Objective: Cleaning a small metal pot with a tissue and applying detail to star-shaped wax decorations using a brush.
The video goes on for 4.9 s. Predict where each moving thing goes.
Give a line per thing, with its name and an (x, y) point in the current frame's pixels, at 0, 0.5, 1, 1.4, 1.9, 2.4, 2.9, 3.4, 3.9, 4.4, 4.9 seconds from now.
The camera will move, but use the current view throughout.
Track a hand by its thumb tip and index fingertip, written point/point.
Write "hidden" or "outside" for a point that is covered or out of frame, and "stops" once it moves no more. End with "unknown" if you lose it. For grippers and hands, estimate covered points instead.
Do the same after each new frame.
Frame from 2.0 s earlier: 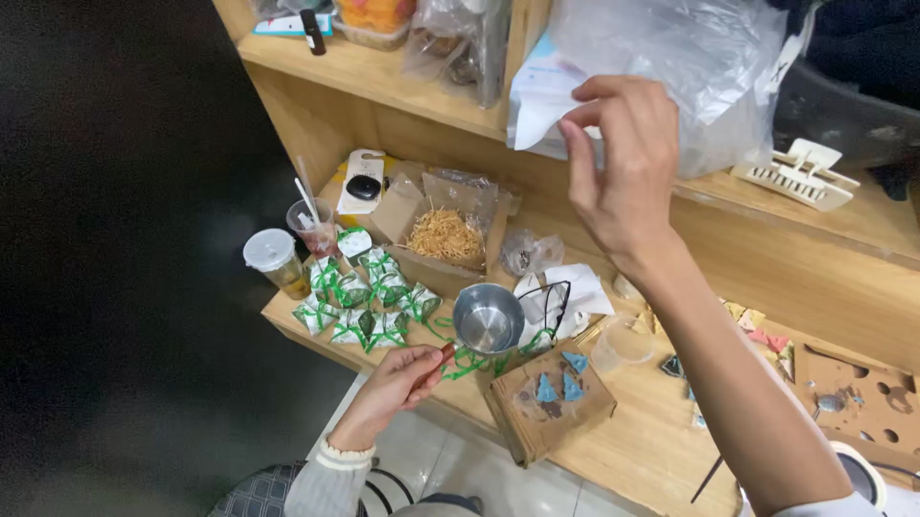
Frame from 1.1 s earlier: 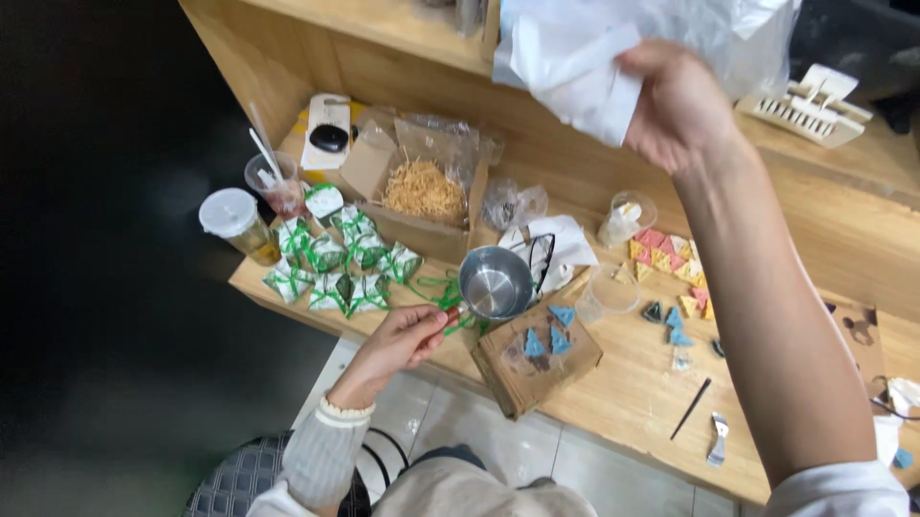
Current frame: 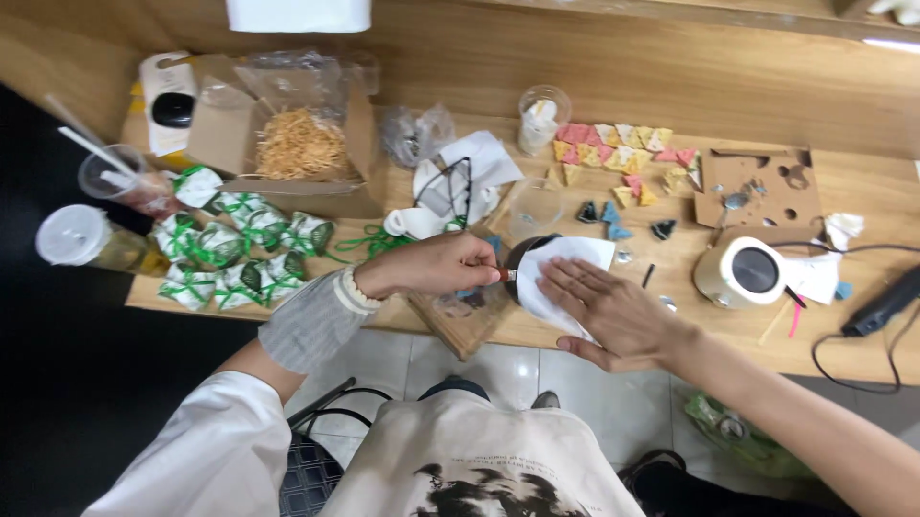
small metal pot with wooden handle: (529, 264) (601, 267) (603, 250) (579, 264) (579, 265) (616, 265) (626, 265) (607, 243) (602, 245) (609, 241) (617, 240)
white tissue: (558, 280) (620, 278) (633, 265) (613, 273) (612, 274) (650, 286) (616, 296) (632, 263) (617, 278) (621, 279) (627, 285)
left hand: (495, 278)/(486, 281) (572, 289)/(562, 288) (561, 285)/(562, 290) (544, 311)/(544, 323) (546, 312)/(549, 323) (581, 312)/(577, 311) (594, 314)/(585, 308) (585, 301)/(579, 296) (581, 303)/(575, 294) (583, 297)/(578, 289) (592, 291)/(585, 287)
right hand: (558, 340)/(545, 277) (641, 332)/(614, 273) (719, 291)/(717, 290) (698, 295)/(684, 292) (692, 285)/(683, 294) (666, 324)/(651, 274) (611, 351)/(610, 338) (607, 301)/(604, 281) (590, 304)/(588, 297) (592, 296)/(592, 273) (590, 283)/(594, 260)

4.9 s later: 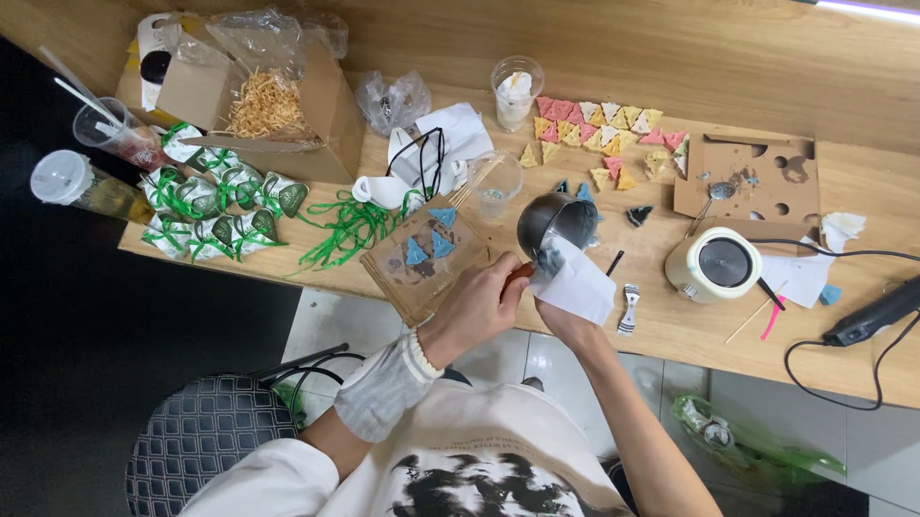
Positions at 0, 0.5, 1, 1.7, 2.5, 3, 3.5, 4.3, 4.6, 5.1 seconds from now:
small metal pot with wooden handle: (555, 230) (555, 234) (558, 249) (555, 245) (560, 211) (522, 191) (519, 254) (548, 198) (544, 199) (537, 210)
white tissue: (574, 280) (569, 283) (600, 272) (584, 276) (602, 242) (603, 253) (546, 218) (555, 210) (538, 214) (534, 244)
left hand: (523, 280)/(518, 276) (521, 284)/(515, 279) (519, 277)/(513, 280) (527, 291)/(528, 275) (493, 274)/(503, 249) (486, 253)/(483, 245) (483, 232)/(466, 254) (504, 227)/(483, 231) (498, 224)/(474, 229) (491, 218)/(468, 233)
right hand: (536, 275)/(542, 251) (536, 285)/(543, 258) (577, 274)/(575, 268) (559, 288)/(552, 258) (607, 235)/(602, 222) (628, 251)/(621, 247) (567, 253)/(534, 227) (563, 250)/(557, 225) (566, 256)/(537, 233) (575, 255)/(546, 243)

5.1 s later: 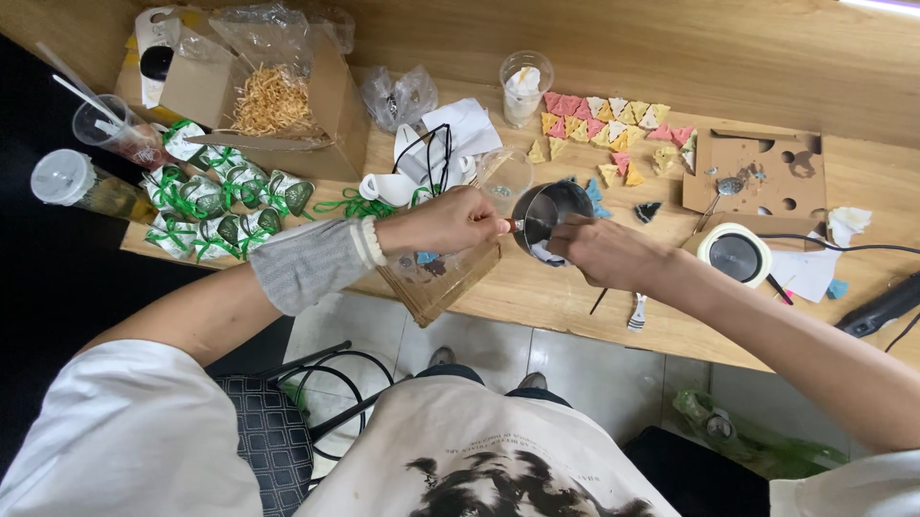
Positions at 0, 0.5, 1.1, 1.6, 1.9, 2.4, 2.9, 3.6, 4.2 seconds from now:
small metal pot with wooden handle: (552, 218) (543, 208) (547, 240) (544, 254) (543, 253) (559, 263) (578, 271) (546, 227) (547, 236)
white tissue: (546, 251) (614, 205) (566, 210) (554, 220) (555, 215) (567, 230) (595, 224) (564, 223) (536, 263)
left hand: (506, 228)/(482, 243) (490, 222)/(481, 246) (504, 254)/(486, 274) (505, 262)/(482, 283) (503, 257)/(475, 275) (514, 257)/(484, 277) (517, 263)/(490, 285) (508, 264)/(481, 269) (514, 281)/(493, 284)
right hand: (588, 262)/(559, 250) (620, 233)/(614, 216) (580, 230)/(584, 220) (570, 239)/(582, 229) (565, 231)/(584, 223) (581, 240)/(578, 217) (595, 228)/(596, 221) (585, 234)/(581, 222) (541, 262)/(536, 256)

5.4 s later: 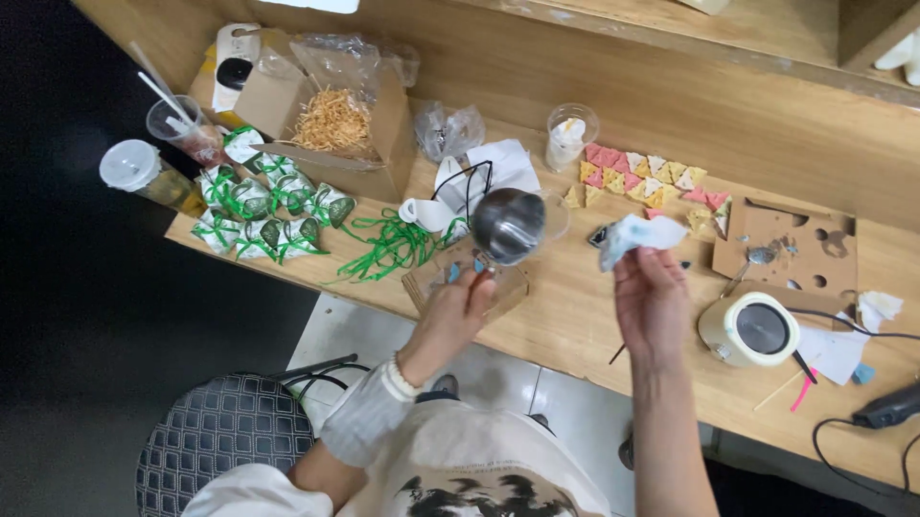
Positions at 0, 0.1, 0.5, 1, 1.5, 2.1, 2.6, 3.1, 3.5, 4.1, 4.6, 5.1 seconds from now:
small metal pot with wooden handle: (507, 225) (451, 211) (367, 275) (444, 281) (543, 287) (623, 329) (436, 252) (370, 251) (376, 271) (416, 246) (418, 236) (437, 284)
white tissue: (640, 237) (644, 203) (549, 139) (563, 136) stops
white tissue: (313, 4) (313, 4) (313, 4) (313, 4) (313, 4) (313, 4) (313, 4) outside (349, 207) (423, 262) (413, 278) (441, 266)
left hand: (488, 283)/(483, 281) (438, 271)/(438, 267) (352, 346)/(360, 357) (415, 351)/(422, 362) (512, 347)/(507, 358) (586, 384)/(571, 399) (430, 321)/(434, 332) (370, 320)/(371, 333) (361, 300)/(361, 317) (382, 312)/(379, 310) (394, 310)/(383, 309) (391, 296)/(359, 301)
right hand: (646, 245)/(643, 227) (655, 213)/(648, 209) (563, 124)/(562, 126) (546, 163)/(590, 107) (666, 314)/(653, 342) (719, 408)/(701, 424) (467, 182)/(453, 133) outside (403, 269)/(365, 228) (396, 338)/(426, 290) (478, 249)/(427, 243) (498, 289)/(455, 258)

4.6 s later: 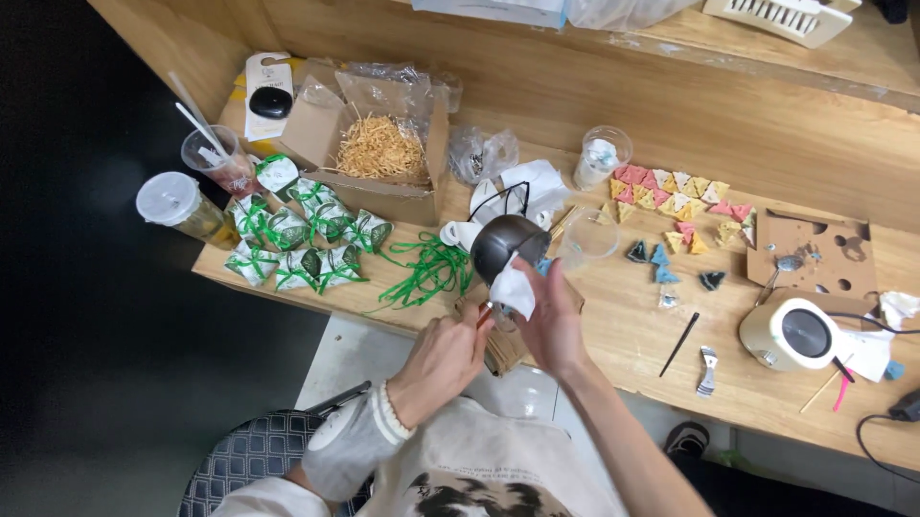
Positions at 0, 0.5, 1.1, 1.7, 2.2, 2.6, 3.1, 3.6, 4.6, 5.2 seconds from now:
small metal pot with wooden handle: (509, 250) (531, 298) (555, 256) (594, 262) (624, 271) (626, 254) (590, 249) (602, 257) (595, 253) (592, 256)
white tissue: (512, 292) (525, 280) (556, 248) (593, 267) (611, 275) (613, 261) (683, 285) (698, 274) (610, 277) (662, 324)
left hand: (490, 325)/(474, 324) (487, 311)/(449, 317) (514, 299)/(489, 302) (545, 292)/(526, 298) (570, 305)/(550, 306) (572, 299)/(555, 294) (547, 299)/(537, 298) (556, 311)/(541, 309) (554, 324)/(538, 319) (550, 317)/(534, 310)
right hand: (570, 261)/(512, 257) (577, 300)/(532, 271) (579, 321)/(541, 272) (603, 327)/(597, 269) (618, 346)/(618, 321) (614, 329)/(617, 297) (716, 292)/(690, 262) (698, 302)/(698, 282) (607, 274)/(609, 303) (664, 329)/(671, 303)

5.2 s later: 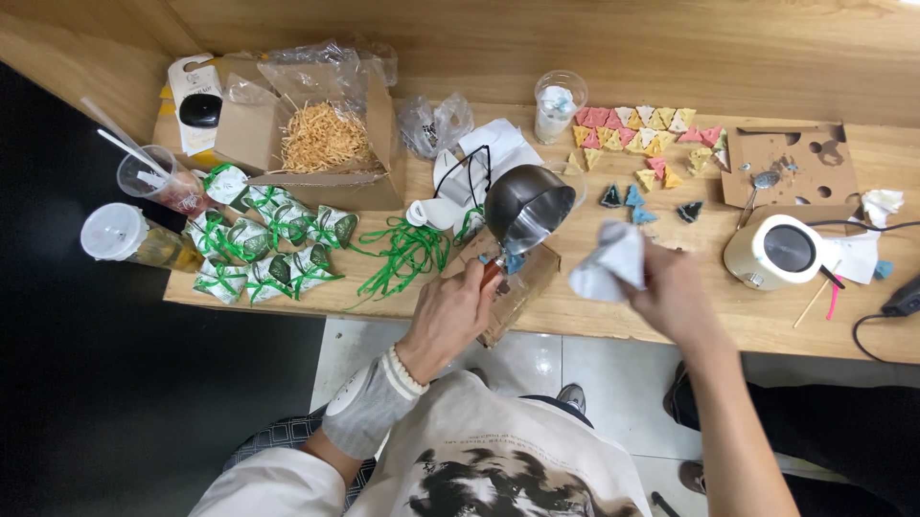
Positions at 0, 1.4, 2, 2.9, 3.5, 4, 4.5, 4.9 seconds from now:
small metal pot with wooden handle: (528, 208) (536, 203) (533, 232) (539, 266) (560, 269) (554, 257) (404, 249) (370, 286)
white tissue: (609, 263) (628, 264) (568, 230) (563, 228) (637, 205) (611, 178) (566, 158) (537, 148)
left hand: (496, 281)/(480, 276) (503, 279)/(492, 268) (518, 304)/(504, 304) (492, 291)/(459, 285) (488, 279)/(449, 275) (484, 265)/(447, 272) (368, 308)/(373, 322) (344, 348)/(349, 368)
right hand: (613, 268)/(617, 239) (628, 262)/(626, 260) (569, 224)/(572, 224) (576, 262)/(583, 220) (619, 202)/(616, 197) (621, 184)/(622, 158) (580, 152)/(569, 156) (542, 136)/(531, 138)

